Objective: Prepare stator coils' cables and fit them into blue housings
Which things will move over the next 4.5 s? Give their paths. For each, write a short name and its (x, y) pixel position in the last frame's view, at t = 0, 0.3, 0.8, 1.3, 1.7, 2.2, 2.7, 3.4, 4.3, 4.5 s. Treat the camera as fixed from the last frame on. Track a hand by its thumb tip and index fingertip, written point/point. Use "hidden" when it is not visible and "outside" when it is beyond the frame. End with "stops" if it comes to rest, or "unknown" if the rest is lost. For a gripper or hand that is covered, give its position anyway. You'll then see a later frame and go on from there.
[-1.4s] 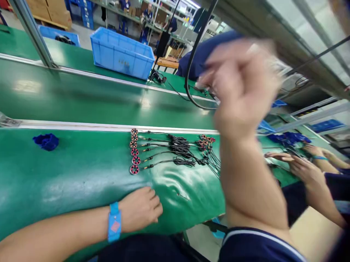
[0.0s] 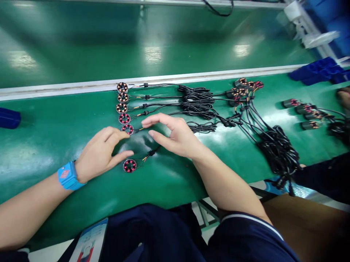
stator coil with black cable: (127, 130) (128, 137) (130, 146) (135, 144) (132, 147) stops
stator coil with black cable: (125, 119) (125, 119) (125, 119) (125, 119) (125, 119) (130, 132) (130, 134) (127, 132) stops
left hand: (133, 156)/(129, 138) (129, 146)/(127, 141) (132, 153)/(129, 144) (139, 148)/(139, 141) (127, 130)/(124, 123) (131, 138)/(129, 134) (135, 132)/(133, 129) (126, 115)/(129, 113) (126, 109)/(126, 104) (128, 102)/(128, 99)
right hand: (149, 134)/(140, 127) (139, 141)/(131, 132) (144, 138)/(139, 140) (143, 135)/(135, 135) (146, 120)/(139, 116) (137, 121)/(139, 125) (148, 126)/(144, 120) (136, 107)/(136, 110) (147, 89)/(145, 94) (138, 92)/(138, 95)

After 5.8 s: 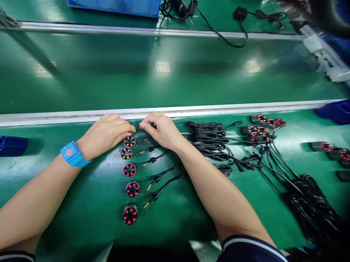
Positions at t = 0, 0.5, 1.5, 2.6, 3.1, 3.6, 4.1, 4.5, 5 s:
stator coil with black cable: (126, 154) (126, 154) (126, 154) (126, 154) (125, 163) (119, 162) hidden hidden hidden
stator coil with black cable: (130, 142) (130, 142) (130, 142) (130, 142) (130, 142) (127, 155) (134, 144) (203, 143) hidden
stator coil with black cable: (131, 129) (131, 131) (129, 133) (128, 133) (128, 133) (131, 132) (147, 129) (217, 138) hidden
left hand: (132, 134)/(134, 132) (130, 135)/(130, 131) (132, 136)/(129, 127) (126, 129)/(121, 119) (142, 165)/(125, 129) (133, 203)/(135, 162) (124, 172)/(125, 141) (179, 168)/(182, 136) (196, 188)/(204, 157)
right hand: (140, 125)/(143, 130) (145, 122)/(144, 124) (139, 124)/(139, 129) (158, 130)/(152, 115) (191, 132)/(191, 119) (196, 156)/(201, 137) (188, 206)/(197, 183) (235, 224)/(249, 203) (222, 204)/(239, 181)

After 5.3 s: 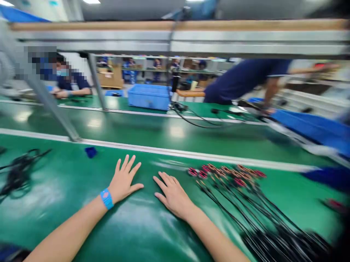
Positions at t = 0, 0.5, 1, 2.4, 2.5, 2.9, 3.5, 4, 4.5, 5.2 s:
stator coil with black cable: (192, 172) (192, 172) (192, 172) (161, 179) (159, 179) (159, 184) (141, 187) (147, 183) (140, 192) (140, 194)
blue plastic housing: (91, 152) (92, 152) (127, 174) (134, 186) (134, 187) (139, 189) (137, 182) (138, 188) (138, 195) (140, 195)
left hand: (143, 184)/(141, 163) (96, 156)/(92, 149) (130, 180)/(127, 169) unknown
right hand: (155, 194)/(153, 177) (158, 192)/(152, 179) (158, 195)/(155, 183) (157, 186)/(164, 176) (157, 187)/(163, 179) (160, 189)/(162, 183) (142, 197)/(145, 186) (147, 191)/(150, 181) (142, 199)/(144, 191) (155, 204)/(154, 195)

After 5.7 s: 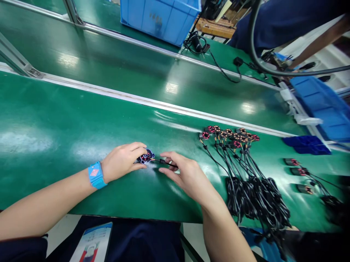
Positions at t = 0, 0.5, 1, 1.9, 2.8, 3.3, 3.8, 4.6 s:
stator coil with black cable: (145, 156) (140, 154) (141, 157) (141, 156) (139, 155) (138, 156) (136, 151) (140, 149)
blue plastic housing: (145, 156) (140, 155) (140, 158) (141, 156) (139, 154) (139, 155) (136, 151) (140, 146)
left hand: (147, 167)/(146, 155) (147, 166)/(140, 152) (148, 168)/(145, 151) (148, 164)/(141, 153) (144, 163)/(136, 152) (141, 160)/(136, 153) (139, 159)/(136, 146) (138, 154)/(142, 150)
right hand: (162, 168)/(160, 160) (157, 157)/(156, 151) (155, 158)/(154, 153) (153, 158)/(151, 156) (146, 160)/(145, 154) (146, 164)/(137, 158) (145, 160)/(143, 152) (142, 157)/(141, 150)

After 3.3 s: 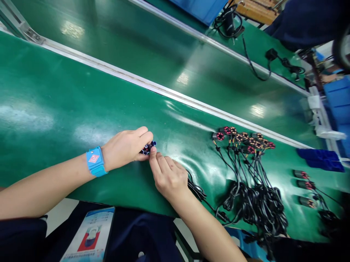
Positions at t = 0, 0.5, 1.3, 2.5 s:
stator coil with black cable: (147, 148) (144, 143) (150, 142) (146, 140)
blue plastic housing: (148, 148) (145, 143) (150, 138) (146, 140)
left hand: (148, 152)/(144, 145) (146, 151)/(146, 137) (148, 147)/(152, 144) (144, 149)/(146, 131)
right hand: (154, 158)/(146, 150) (153, 153)/(153, 145) (151, 151)/(150, 143) (145, 153)/(152, 137)

